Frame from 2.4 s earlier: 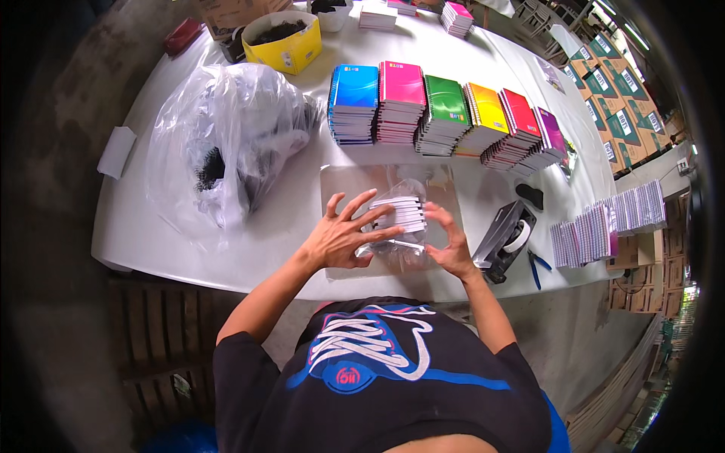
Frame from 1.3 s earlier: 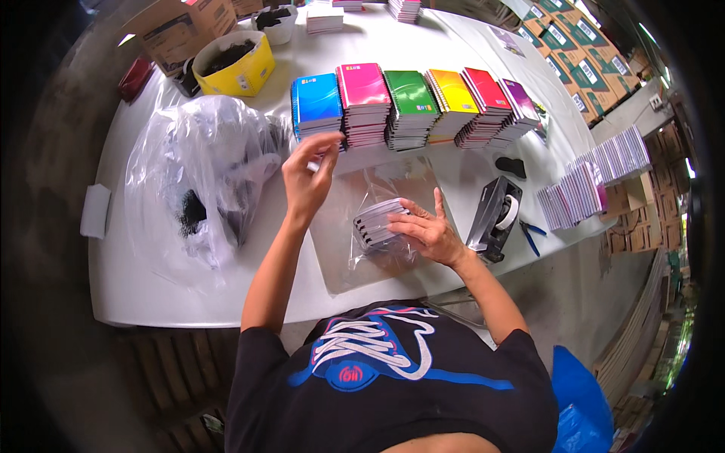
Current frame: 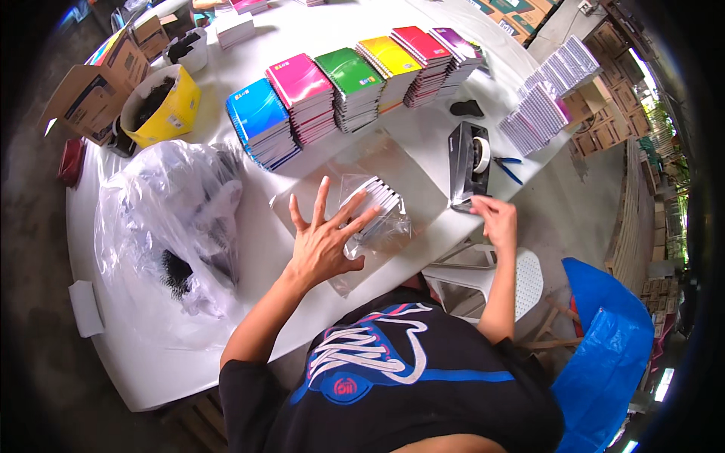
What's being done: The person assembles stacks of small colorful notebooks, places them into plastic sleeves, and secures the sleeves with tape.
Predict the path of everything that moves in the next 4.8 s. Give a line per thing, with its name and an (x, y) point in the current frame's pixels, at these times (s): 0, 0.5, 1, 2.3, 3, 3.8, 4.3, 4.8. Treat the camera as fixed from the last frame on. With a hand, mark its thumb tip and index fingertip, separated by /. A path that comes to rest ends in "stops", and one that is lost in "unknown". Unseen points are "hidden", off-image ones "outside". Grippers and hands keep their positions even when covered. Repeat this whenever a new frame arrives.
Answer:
plastic-wrapped notebook bundle: (375, 207) (371, 213) (366, 210) (363, 206) (368, 203) (370, 203) (373, 201) (368, 230)
left hand: (357, 265)/(378, 212) (353, 265)/(376, 209) (368, 208)/(363, 201) (364, 227)/(368, 210) (368, 230)/(376, 210) (375, 227)/(373, 202) (384, 207)/(369, 154) (362, 256)/(326, 215)
right hand: (472, 203)/(472, 194) (363, 205)/(337, 145) (387, 212)/(381, 205) (400, 215)/(385, 212) (496, 194)/(483, 193) (376, 216)/(385, 241) (356, 279)/(350, 274) (377, 249)/(357, 200)

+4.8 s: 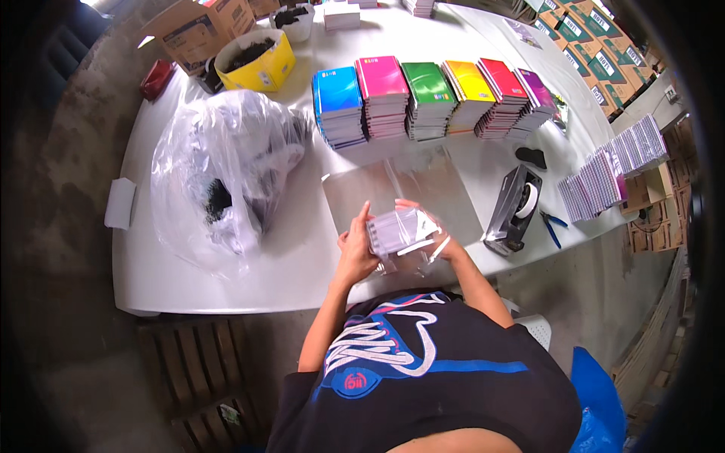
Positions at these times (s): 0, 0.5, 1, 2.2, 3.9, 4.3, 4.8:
plastic-wrapped notebook bundle: (399, 232) (386, 218) (388, 227) (392, 226) (391, 219) (389, 220) (384, 221)
left hand: (385, 254)/(367, 204) (398, 260)/(391, 223) (381, 277)/(365, 227) (357, 265)/(395, 228) (347, 265)/(401, 223) (380, 258)/(395, 221) (391, 207)/(384, 196)
right hand: (400, 252)/(399, 202) (415, 245)/(417, 233) (417, 255)/(412, 230) (393, 206)/(386, 203) (413, 197)/(402, 145) (395, 236)/(390, 229) (386, 229)/(403, 159)

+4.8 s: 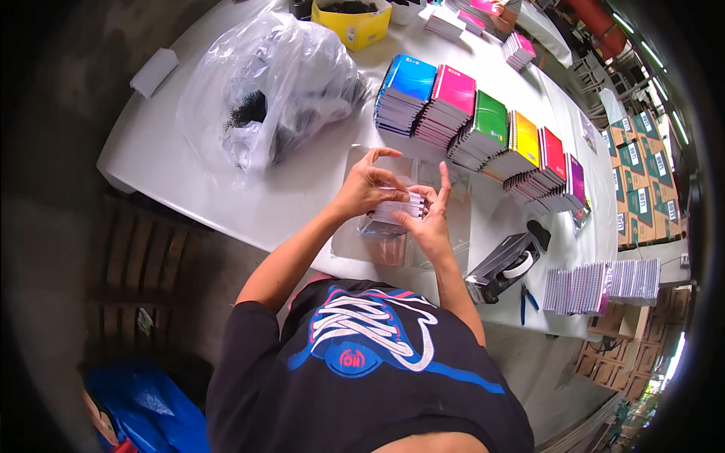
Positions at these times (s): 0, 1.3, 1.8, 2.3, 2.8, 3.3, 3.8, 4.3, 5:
plastic-wrapped notebook bundle: (393, 211) (393, 213) (400, 214) (399, 213) (400, 213) (398, 214) (402, 211) (400, 228) (622, 309)
left hand: (406, 201)/(406, 189) (405, 202)/(399, 197) (390, 218)/(400, 205) (377, 231)/(396, 225) (374, 233)/(398, 226) (379, 233)/(395, 213) (383, 234)/(391, 200) (385, 243)/(406, 208) (535, 308)/(558, 321)
right hand: (391, 218)/(438, 167) (403, 211)/(407, 196) (406, 211)/(407, 199) (440, 262)/(438, 245) (508, 294)/(498, 291) (482, 320)/(482, 322) (399, 220)/(385, 243) (388, 248)/(386, 269) (608, 329)/(622, 303)

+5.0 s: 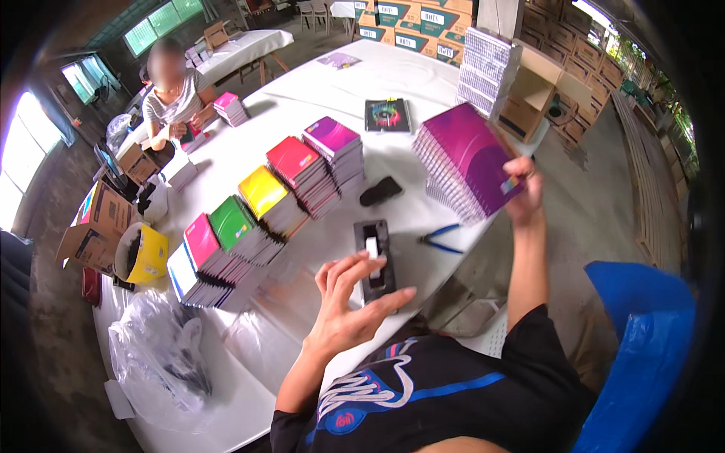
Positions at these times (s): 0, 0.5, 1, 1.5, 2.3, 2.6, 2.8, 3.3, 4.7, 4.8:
plastic-wrapped notebook bundle: (468, 160) (471, 131) stops
stack of mixed-color notebooks: hidden hidden hidden hidden (199, 350) (209, 330) (216, 331) (228, 327) (272, 272) (280, 277)
left hand: (388, 304)/(408, 295) (544, 352)/(555, 287) outside/(514, 402) outside/(219, 423) (175, 350)/(194, 316) (196, 334)/(207, 306) (205, 342)/(211, 305) (213, 340)/(226, 297) (249, 291)/(270, 252) (257, 293)/(268, 258)
right hand: (506, 168)/(484, 127) (502, 126)/(480, 107) (579, 225)/(583, 117) (215, 317)/(185, 303) (222, 255)/(205, 246) (229, 338)/(214, 330) (245, 261)/(231, 236) (262, 341)/(239, 329) (305, 297)/(281, 287) (315, 256)/(284, 231)

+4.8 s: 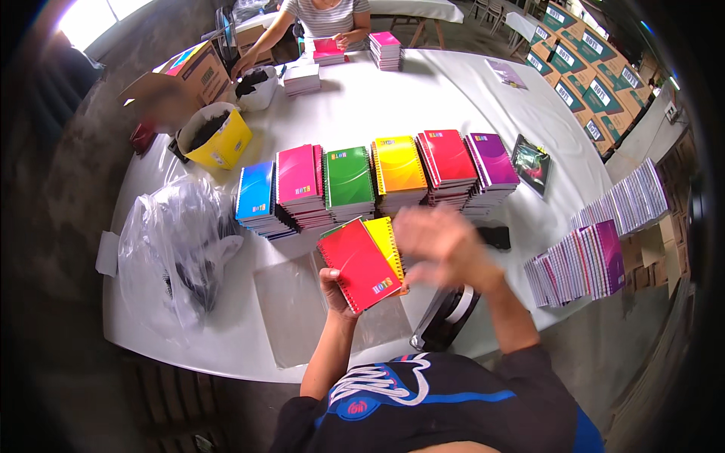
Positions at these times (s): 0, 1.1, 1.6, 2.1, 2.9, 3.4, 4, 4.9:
stack of mixed-color notebooks: (362, 263) (377, 277) (366, 272) (353, 274) (357, 265) (361, 269) (333, 275) (311, 264)
left hand: (332, 268)/(360, 234) (349, 278)/(386, 248) (341, 276)/(370, 252) (326, 279)/(354, 252) (332, 281)/(357, 250) (329, 279)/(357, 258) (291, 279)/(342, 254) (286, 280)/(315, 252)
right hand: (415, 271)/(404, 230) (456, 181)/(451, 169) (416, 200)/(406, 161) (471, 185)/(467, 160) (406, 194)/(405, 173) (419, 191)/(407, 181) (358, 232)/(331, 233) (383, 252)/(372, 223)

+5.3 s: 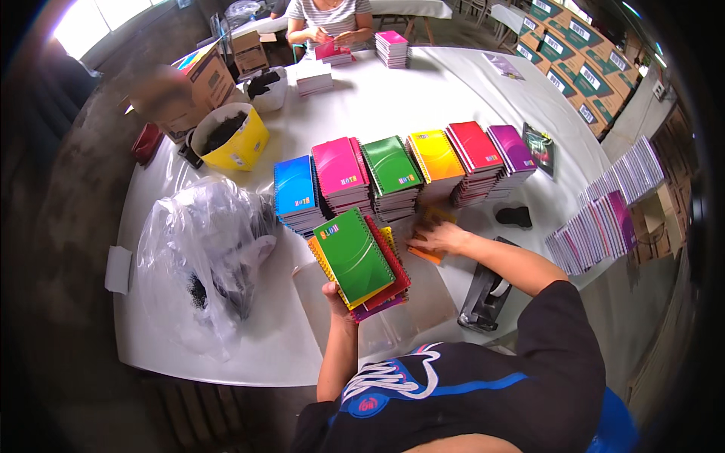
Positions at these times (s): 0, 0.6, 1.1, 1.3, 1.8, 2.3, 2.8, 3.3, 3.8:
stack of mixed-color notebooks: (358, 259) (359, 261) (368, 266) (367, 272) (352, 312) (352, 345) (378, 338) (366, 354) (351, 326)
yellow spiral notebook: (431, 236) (489, 160) (432, 150) stops
purple spiral notebook: (512, 148) (512, 148) (512, 148) (513, 149) (508, 215) (509, 209) (393, 342) (359, 357) (341, 315)
left hand: (330, 284)/(349, 255) (336, 286)/(360, 240) (340, 294)/(360, 255) (342, 299)/(366, 254) (326, 338)/(354, 287) (334, 377)/(354, 309) (343, 365)/(362, 321) (326, 347)/(361, 316) (320, 309)/(323, 296)
right hand: (432, 245)/(407, 240) (477, 144)/(469, 142) (500, 138)/(487, 114) (527, 176)/(521, 157) (502, 188)/(505, 158) (507, 211)/(510, 195) (387, 329)/(371, 269) (379, 357)/(332, 378) (366, 347)/(353, 322)

